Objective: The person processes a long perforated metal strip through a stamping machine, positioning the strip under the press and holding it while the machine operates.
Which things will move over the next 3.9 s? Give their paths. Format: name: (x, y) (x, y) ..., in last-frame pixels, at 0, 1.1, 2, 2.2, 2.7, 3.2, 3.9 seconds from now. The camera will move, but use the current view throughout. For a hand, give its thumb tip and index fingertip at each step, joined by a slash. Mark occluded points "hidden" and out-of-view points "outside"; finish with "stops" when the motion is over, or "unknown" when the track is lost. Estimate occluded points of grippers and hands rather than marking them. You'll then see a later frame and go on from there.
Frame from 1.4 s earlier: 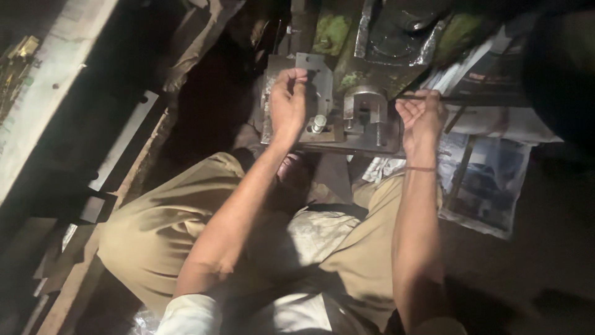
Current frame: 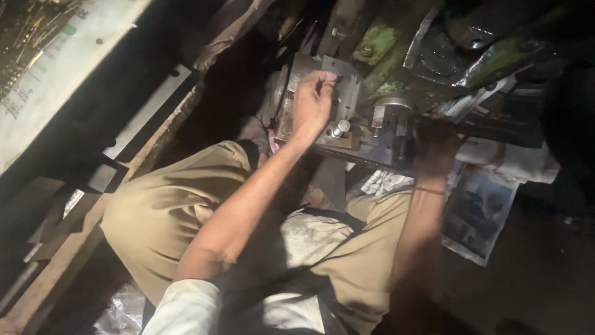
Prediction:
long perforated brass strip: (446, 126) hidden hidden (415, 108) (425, 118) (425, 127) (429, 131)
left hand: (327, 83)/(330, 76) (320, 83)/(325, 77) (320, 84)/(326, 78) (320, 85)/(327, 79) (347, 97)/(341, 108) (347, 101)/(343, 107) (351, 103)/(345, 108)
right hand: (421, 126)/(419, 121) (418, 118)/(426, 112) (411, 124)/(413, 116) (413, 122)/(417, 117) (411, 128)/(416, 124) (446, 129)/(434, 126) (452, 131)/(440, 129)

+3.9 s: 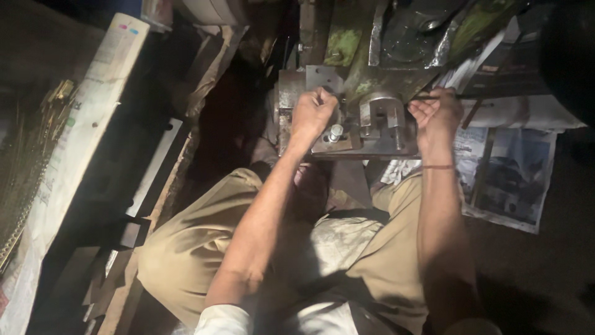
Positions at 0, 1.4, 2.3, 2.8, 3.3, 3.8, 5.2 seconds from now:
right hand: (448, 90)/(435, 92) (449, 90)/(435, 92) (441, 90)/(430, 91) (438, 96)/(431, 91) (446, 92)/(433, 94) (445, 93)/(429, 96) (454, 93)/(436, 96)

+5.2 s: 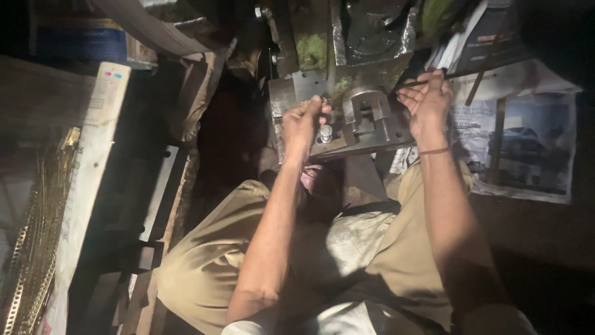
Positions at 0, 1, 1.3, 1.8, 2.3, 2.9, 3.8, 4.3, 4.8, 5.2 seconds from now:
long perforated brass strip: (409, 85) (412, 83) (410, 82) (407, 85) (407, 82) (404, 83) (384, 83) (381, 85) stops
left hand: (316, 97)/(325, 104) (312, 96)/(322, 104) (309, 96)/(321, 105) (314, 96)/(324, 105) (312, 97)/(323, 105) (309, 100)/(320, 108) (304, 99)/(315, 108) (301, 101)/(313, 111) (304, 101)/(315, 112) (307, 102)/(317, 112)
right hand: (440, 71)/(423, 78) (442, 69)/(426, 77) (439, 70)/(424, 77) (435, 70)/(420, 78) (436, 70)/(421, 77) (434, 68)/(421, 77) (391, 91)/(396, 87) (392, 90)/(406, 73) (399, 88)/(406, 80) (392, 91)/(392, 81)

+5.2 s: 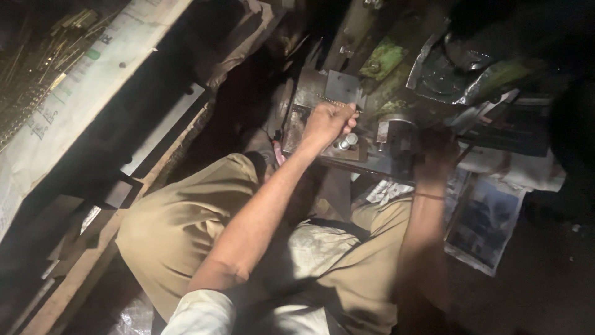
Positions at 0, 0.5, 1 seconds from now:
right hand: (419, 138)/(424, 130) (448, 138)/(438, 133) (420, 144)/(425, 138)

